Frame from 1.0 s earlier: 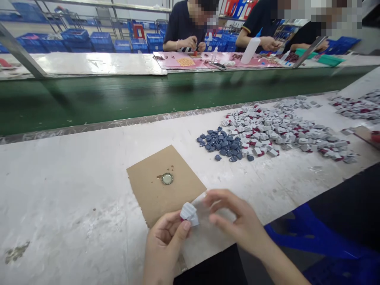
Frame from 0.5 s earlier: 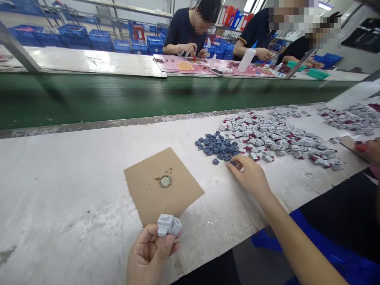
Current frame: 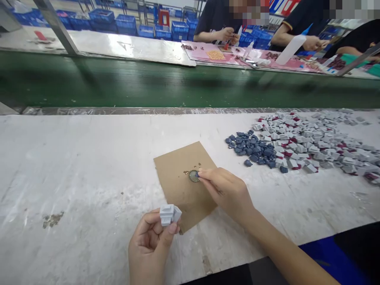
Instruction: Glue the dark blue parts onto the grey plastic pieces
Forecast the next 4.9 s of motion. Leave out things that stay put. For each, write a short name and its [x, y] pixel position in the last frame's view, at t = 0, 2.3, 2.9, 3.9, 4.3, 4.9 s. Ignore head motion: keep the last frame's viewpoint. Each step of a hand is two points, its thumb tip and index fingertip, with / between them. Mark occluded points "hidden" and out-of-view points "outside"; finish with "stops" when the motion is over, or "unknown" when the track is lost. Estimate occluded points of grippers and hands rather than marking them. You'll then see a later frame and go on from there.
grey and maroon plastic piece: [170, 215] [80, 217] stops
dark blue part: [197, 174] [94, 215] stops
grey and maroon plastic piece: hidden [322, 187] [196, 218] [174, 220] [172, 219] [182, 232]
dark blue part: [284, 169] [284, 169] [288, 169] [192, 173] [191, 175] [188, 215]
right hand: [206, 178]/[198, 179] [304, 190]/[308, 185] [283, 169]/[283, 163] [200, 173]/[193, 171] [198, 175]/[193, 172] [197, 217]/[186, 206]

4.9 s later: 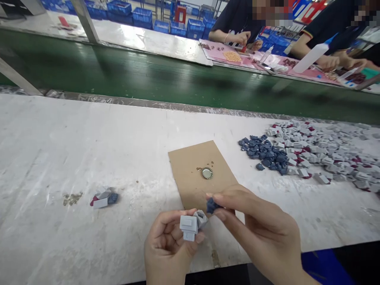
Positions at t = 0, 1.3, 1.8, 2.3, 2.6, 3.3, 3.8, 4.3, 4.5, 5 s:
grey and maroon plastic piece: [192, 225] hidden hidden hidden [66, 219] stops
dark blue part: [212, 206] hidden hidden hidden [64, 210] stops
grey and maroon plastic piece: hidden hidden [307, 177] [291, 244] [230, 218] [212, 224] [214, 217] [234, 225] [219, 221] [200, 215]
dark blue part: hidden hidden hidden hidden hidden [271, 169] [272, 178] [239, 196] [230, 205] [233, 191]
right hand: [220, 209]/[217, 196] [299, 171]/[312, 156] [301, 183]/[304, 175] [274, 249]/[292, 219] [272, 177]/[277, 161] [270, 173]/[268, 167] [268, 182]/[271, 179] [240, 196]/[233, 193] [229, 207]/[227, 198] [237, 190]/[231, 186]

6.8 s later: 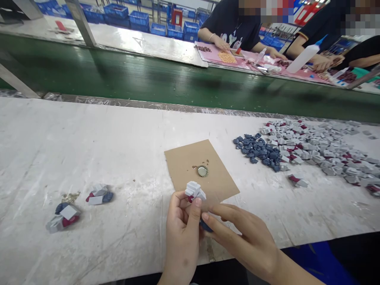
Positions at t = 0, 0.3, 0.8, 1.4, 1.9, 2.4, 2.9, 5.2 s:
grey and maroon plastic piece: [195, 192] [172, 199] [176, 201] [191, 205] [203, 231] [198, 237] [207, 240] [104, 186]
dark blue part: [205, 225] [213, 168] [207, 169] [217, 180] [214, 206] [205, 206] [207, 212] [114, 180]
grey and maroon plastic piece: [297, 181] [297, 181] [297, 181] [297, 181] [297, 181] [297, 181] [297, 181] [282, 216]
left hand: [199, 194]/[198, 198] [177, 199]/[175, 202] [177, 201]/[175, 203] [188, 208]/[186, 202] [192, 226]/[193, 220] [190, 231]/[190, 228] [183, 237]/[199, 242] [293, 223]/[266, 200]
right hand: [215, 231]/[203, 215] [214, 173]/[209, 165] [208, 171]/[205, 168] [216, 180]/[212, 175] [213, 208]/[213, 201] [210, 201]/[219, 203] [215, 207]/[224, 210] [291, 215]/[297, 195]

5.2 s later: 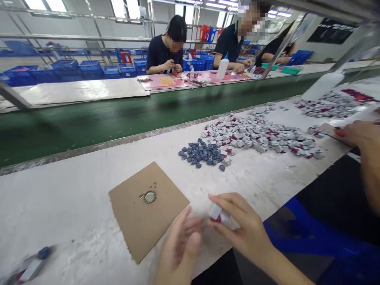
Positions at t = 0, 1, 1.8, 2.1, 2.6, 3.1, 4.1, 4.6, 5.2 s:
grey and maroon plastic piece: [221, 215] [132, 237] [109, 264] [113, 263] [117, 262] [117, 260] [127, 264] outside outside
dark blue part: hidden [219, 176] [193, 200] [186, 196] [176, 190] [148, 197] [138, 246] [97, 268] outside
left hand: [191, 231]/[188, 212] [130, 239]/[131, 225] [105, 269]/[105, 256] [108, 270]/[106, 256] [108, 269]/[106, 256] [105, 267]/[106, 265] [115, 266]/[108, 268] unknown
right hand: [214, 216]/[209, 197] [220, 177]/[218, 173] [190, 202]/[191, 203] [188, 199]/[186, 198] [171, 197]/[167, 193] [143, 203]/[137, 204] [107, 258]/[103, 270] [211, 165]/[211, 153] [204, 217]/[197, 193]

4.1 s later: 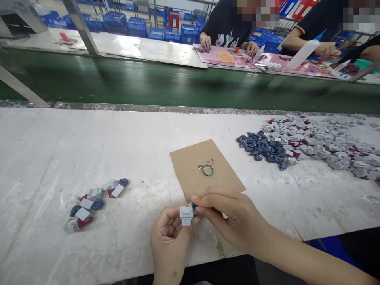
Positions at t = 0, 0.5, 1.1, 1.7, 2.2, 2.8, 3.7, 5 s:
grey and maroon plastic piece: [187, 215] [157, 216] [108, 217] stops
dark blue part: [194, 205] [164, 207] [122, 211] stops
grey and maroon plastic piece: hidden hidden [297, 203] [244, 207] [230, 204] [206, 213] [182, 210] [191, 224]
dark blue part: hidden hidden [298, 166] [298, 166] [290, 165] [264, 179] stops
dark blue part: hidden hidden hidden hidden hidden [274, 163] [208, 168] [200, 212]
right hand: [201, 205]/[194, 212] [299, 158]/[302, 145] [298, 207]/[303, 182] [263, 212]/[254, 214] [283, 170]/[285, 160] [274, 167]/[272, 162] [217, 169]/[206, 168] [216, 215]/[206, 221]

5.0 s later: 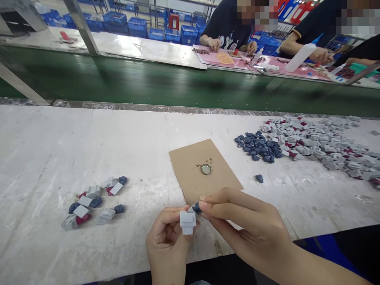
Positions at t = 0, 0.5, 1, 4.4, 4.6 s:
grey and maroon plastic piece: [188, 221] [204, 239] [198, 214] hidden [100, 195]
dark blue part: [197, 208] [215, 222] [210, 211] hidden [113, 193]
grey and maroon plastic piece: hidden hidden hidden [306, 168] [262, 212]
left hand: [195, 219]/[187, 217] [199, 231]/[197, 232] [202, 213]/[198, 212] unknown
right hand: [212, 211]/[203, 216] [226, 227]/[211, 232] [211, 165]/[198, 176] [302, 174]/[300, 166] [278, 209]/[265, 200]

